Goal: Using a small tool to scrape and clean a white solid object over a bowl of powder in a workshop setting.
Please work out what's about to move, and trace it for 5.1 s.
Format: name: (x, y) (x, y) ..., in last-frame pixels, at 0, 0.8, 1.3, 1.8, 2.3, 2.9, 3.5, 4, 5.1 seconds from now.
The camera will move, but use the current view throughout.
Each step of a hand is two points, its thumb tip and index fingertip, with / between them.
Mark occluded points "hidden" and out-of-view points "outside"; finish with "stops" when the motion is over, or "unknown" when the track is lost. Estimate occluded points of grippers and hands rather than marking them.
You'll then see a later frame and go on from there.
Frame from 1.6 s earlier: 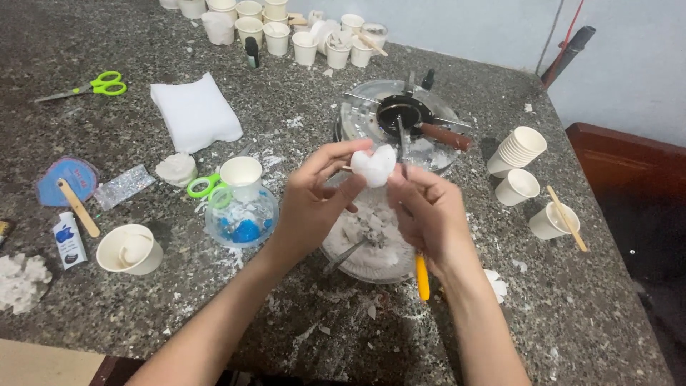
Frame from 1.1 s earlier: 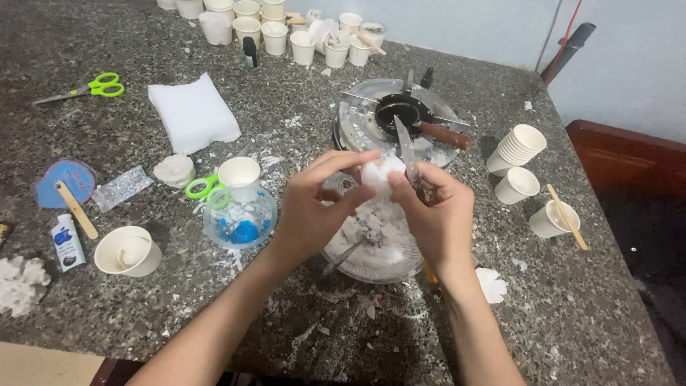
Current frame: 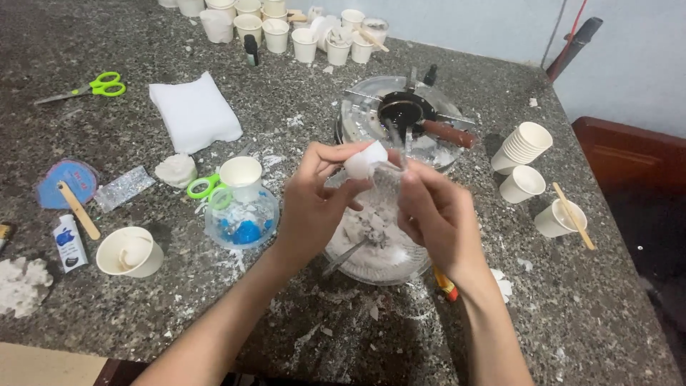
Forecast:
white heart-shaped wax piece: (366, 161) (371, 178) (371, 180) (372, 186) (371, 194) (372, 195) (373, 181) (358, 167) (366, 173)
small knife with yellow handle: (401, 161) (389, 165) (398, 167) (397, 171) (393, 178) (393, 185) (409, 182) (415, 157) (393, 170)
left hand: (372, 178)/(355, 157) (383, 197)/(361, 145) (391, 207)/(376, 154) (385, 211)/(373, 159) (384, 221)/(377, 166) (387, 226)/(384, 166) (382, 211)/(378, 156) (380, 190)/(358, 148) (384, 199)/(352, 163)
right hand: (411, 180)/(386, 161) (403, 176)/(394, 178) (409, 168)/(403, 170) (413, 168)/(405, 173) (414, 182)/(406, 177) (415, 186)/(404, 181) (433, 177)/(413, 177) (425, 161)/(419, 165) (394, 181)/(395, 160)

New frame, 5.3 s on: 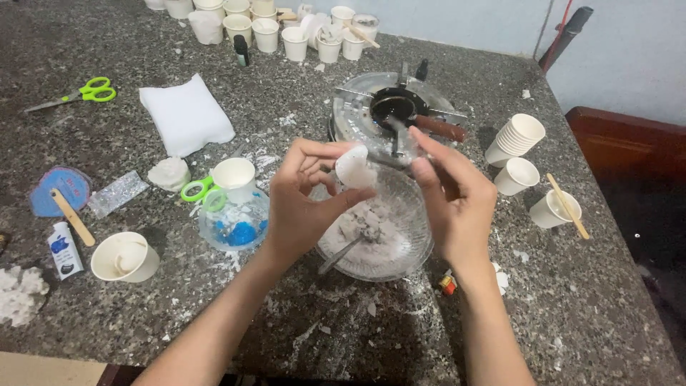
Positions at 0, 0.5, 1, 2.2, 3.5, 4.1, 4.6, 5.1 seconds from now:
white heart-shaped wax piece: (355, 168) (343, 164) (340, 168) (336, 168) (339, 182) (335, 161) (337, 159) (357, 157)
small knife with yellow handle: (407, 148) (395, 155) (365, 179) (364, 187) (363, 185) (390, 158) (359, 177) (379, 160)
left hand: (376, 191)/(345, 152) (370, 183)/(341, 137) (373, 186)/(333, 146) (365, 185)/(323, 147) (375, 180)/(346, 155) (352, 166)/(325, 124) (368, 180)/(347, 126) (371, 180)/(350, 124)
right hand: (417, 159)/(414, 132) (406, 168)/(387, 160) (376, 195)/(371, 158) (367, 204)/(365, 164) (363, 196)/(361, 170) (397, 171)/(384, 157) (367, 196)/(365, 172) (388, 179)/(382, 154)

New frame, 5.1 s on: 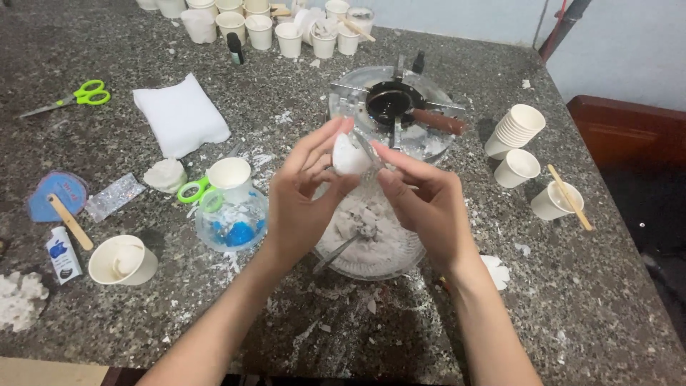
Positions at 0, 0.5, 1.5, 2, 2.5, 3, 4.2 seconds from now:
white heart-shaped wax piece: (349, 154) (348, 157) (346, 168) (349, 170) (353, 162) (346, 159) (357, 163)
small knife with yellow handle: (373, 157) (358, 170) (363, 169) (365, 168) (389, 159) (371, 160) (365, 168)
left hand: (364, 177)/(342, 120) (356, 178)/(337, 140) (356, 184)/(332, 157) (362, 186)/(338, 155) (367, 184)/(341, 146) (358, 176)/(336, 143) (356, 170)/(353, 160)
right hand: (382, 176)/(376, 150) (363, 187)/(368, 140) (363, 186)/(362, 147) (368, 181)/(367, 147) (396, 169)/(388, 132) (380, 177)/(376, 139) (369, 182)/(370, 142)

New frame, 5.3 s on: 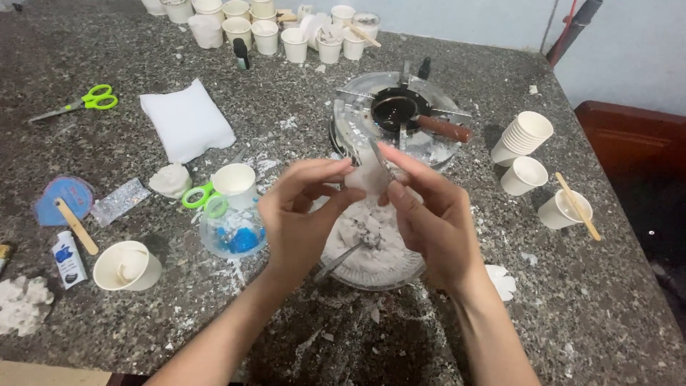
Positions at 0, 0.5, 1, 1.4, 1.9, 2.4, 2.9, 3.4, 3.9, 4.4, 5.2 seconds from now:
white heart-shaped wax piece: (368, 176) (367, 167) (358, 162) (353, 161) (357, 164) (366, 164) (356, 178) (358, 181) stops
small knife with yellow handle: (386, 168) (387, 164) (383, 162) (377, 165) (370, 173) (372, 170) (359, 194) stops
left hand: (366, 188)/(349, 162) (361, 181)/(355, 151) (372, 189)/(352, 149) (370, 181)/(356, 147) (373, 182)/(360, 144) (363, 181)/(357, 143) (374, 195)/(360, 141) (375, 195)/(361, 143) (363, 188)/(362, 132) (361, 192)/(362, 141) (355, 189)/(365, 144)
right hand: (395, 184)/(384, 148) (395, 180)/(387, 146) (396, 178)/(386, 146) (390, 188)/(378, 168) (375, 190)/(375, 153) (377, 191)/(380, 147) (365, 211)/(364, 149) (371, 215)/(361, 156) (370, 218)/(364, 154) (371, 214)/(367, 156) (371, 207)/(366, 161)

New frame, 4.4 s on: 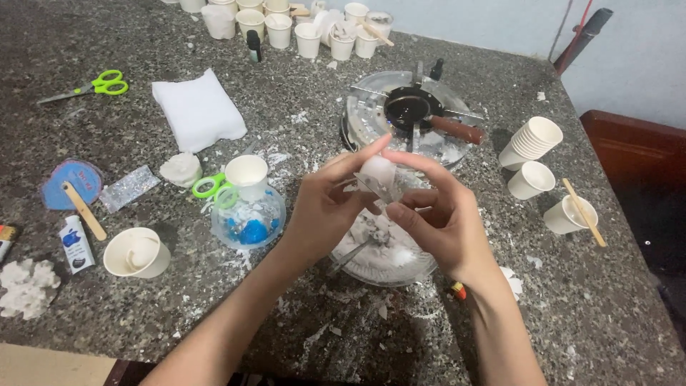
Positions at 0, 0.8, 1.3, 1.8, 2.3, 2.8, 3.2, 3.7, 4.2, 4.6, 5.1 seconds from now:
white heart-shaped wax piece: (377, 176) (376, 179) (377, 180) (372, 178) (377, 182) (370, 170) (369, 173) (370, 176) (369, 162) (359, 149) (353, 151)
small knife with yellow handle: (382, 193) (380, 190) (384, 184) (381, 186) (397, 173) (388, 178) (387, 180) (391, 177) (410, 164) (409, 162) (373, 189)
left hand: (378, 187)/(383, 136) (373, 184)/(386, 139) (375, 185)/(387, 142) (372, 179)/(375, 137) (376, 184)/(378, 146) (369, 172)/(374, 128) (368, 174)/(372, 134) (369, 177)/(374, 137) (370, 180)/(368, 125) (357, 155)/(364, 124) (356, 153)/(357, 126)
right hand: (390, 208)/(387, 151) (390, 202)/(386, 156) (391, 199)/(387, 159) (392, 204)/(389, 165) (407, 191)/(398, 165) (399, 196)/(389, 157) (397, 199)/(390, 163) (401, 194)/(391, 167) (418, 177)/(409, 150) (416, 177)/(409, 145) (384, 205)/(386, 149)

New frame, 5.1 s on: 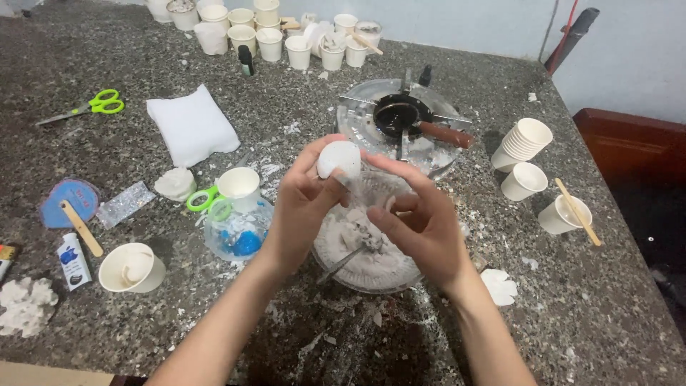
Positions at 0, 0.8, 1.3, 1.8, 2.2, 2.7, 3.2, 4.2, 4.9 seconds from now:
white heart-shaped wax piece: (339, 161) (342, 167) (346, 170) (347, 173) (342, 176) (340, 177) (336, 173) (343, 171) (342, 169)
small knife with yellow handle: (358, 197) (359, 192) (362, 190) (368, 187) (366, 189) (366, 190) (365, 186) (370, 193) (354, 200)
left hand: (340, 162)/(343, 135) (349, 174)/(350, 141) (352, 181)/(331, 145) (360, 187)/(330, 153) (355, 183)/(325, 158) (353, 183)/(325, 161) (357, 183)/(326, 156) (355, 184)/(347, 142) (344, 179)/(348, 131)

